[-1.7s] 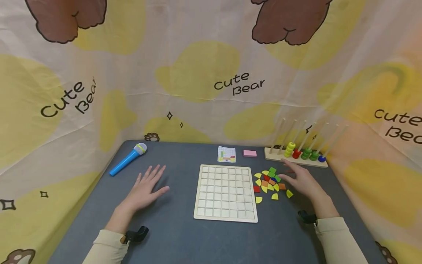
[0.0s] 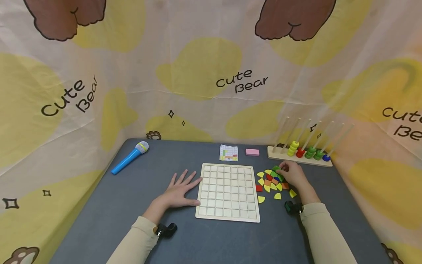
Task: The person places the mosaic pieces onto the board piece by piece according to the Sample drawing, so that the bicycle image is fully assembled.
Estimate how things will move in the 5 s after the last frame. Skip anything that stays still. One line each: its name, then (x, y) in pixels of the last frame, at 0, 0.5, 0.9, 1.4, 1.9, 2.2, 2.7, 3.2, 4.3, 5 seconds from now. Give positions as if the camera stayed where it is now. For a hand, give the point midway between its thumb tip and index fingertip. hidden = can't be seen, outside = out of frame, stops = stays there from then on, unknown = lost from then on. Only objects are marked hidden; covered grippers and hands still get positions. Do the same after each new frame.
green square mosaic tile: (276, 169) (274, 163) (264, 162) (254, 163) (243, 166) (236, 167) (227, 170) (219, 172) (213, 180) (214, 180)
right hand: (276, 170) (272, 163) (264, 161) (254, 163) (242, 166) (235, 167) (224, 170) (217, 172) (210, 179) (215, 177)

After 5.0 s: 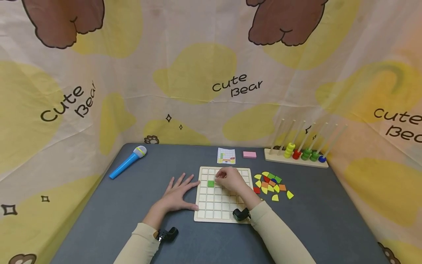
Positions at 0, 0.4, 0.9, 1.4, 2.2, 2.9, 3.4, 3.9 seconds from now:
green square mosaic tile: (278, 180) (278, 180) (278, 180) (278, 180) (278, 179) (275, 171) (263, 166) (251, 168)
right hand: (213, 180) (233, 174) (261, 168) (278, 176) (279, 181) (275, 170) (262, 164) (250, 167)

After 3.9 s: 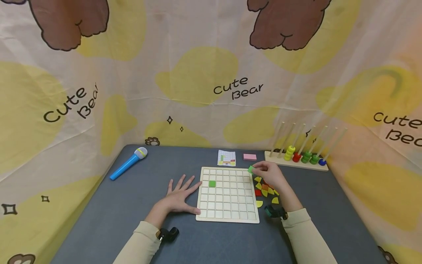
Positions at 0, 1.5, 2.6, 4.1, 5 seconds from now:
green square mosaic tile: (251, 169) (222, 178) (212, 187) stops
right hand: (250, 169) (220, 178) (210, 186) (211, 185) (232, 179)

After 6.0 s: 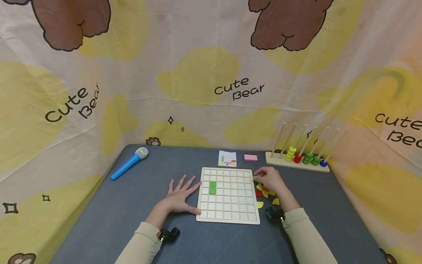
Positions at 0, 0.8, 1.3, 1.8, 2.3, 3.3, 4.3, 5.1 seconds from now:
yellow quarter-circle mosaic tile: hidden (259, 179) (259, 179) (260, 177) (255, 173) (235, 173) (221, 182) (219, 185)
right hand: (252, 177) (256, 179) (257, 181) (257, 179) (252, 172) (233, 175) (219, 182) (217, 186)

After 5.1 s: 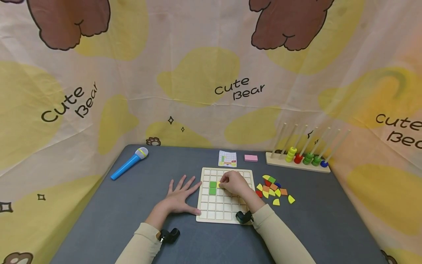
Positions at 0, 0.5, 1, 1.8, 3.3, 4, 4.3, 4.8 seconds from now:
green square mosaic tile: (272, 180) (272, 180) (272, 180) (272, 180) (272, 180) (270, 178) (264, 175) (254, 176)
right hand: (217, 186) (218, 184) (228, 179) (242, 177) (269, 180) (268, 179) (262, 176) (253, 175)

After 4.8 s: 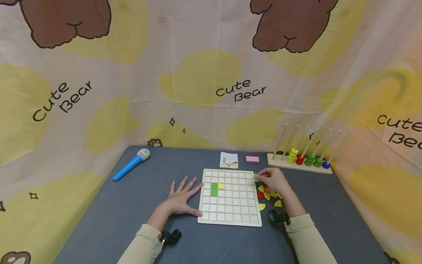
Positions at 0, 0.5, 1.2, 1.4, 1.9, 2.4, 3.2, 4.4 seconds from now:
green square mosaic tile: (256, 177) (245, 180) (232, 184) (229, 186) (220, 190) (215, 195) (213, 199) (214, 199)
right hand: (254, 177) (244, 180) (230, 184) (227, 186) (218, 191) (212, 196) (210, 199) (231, 182)

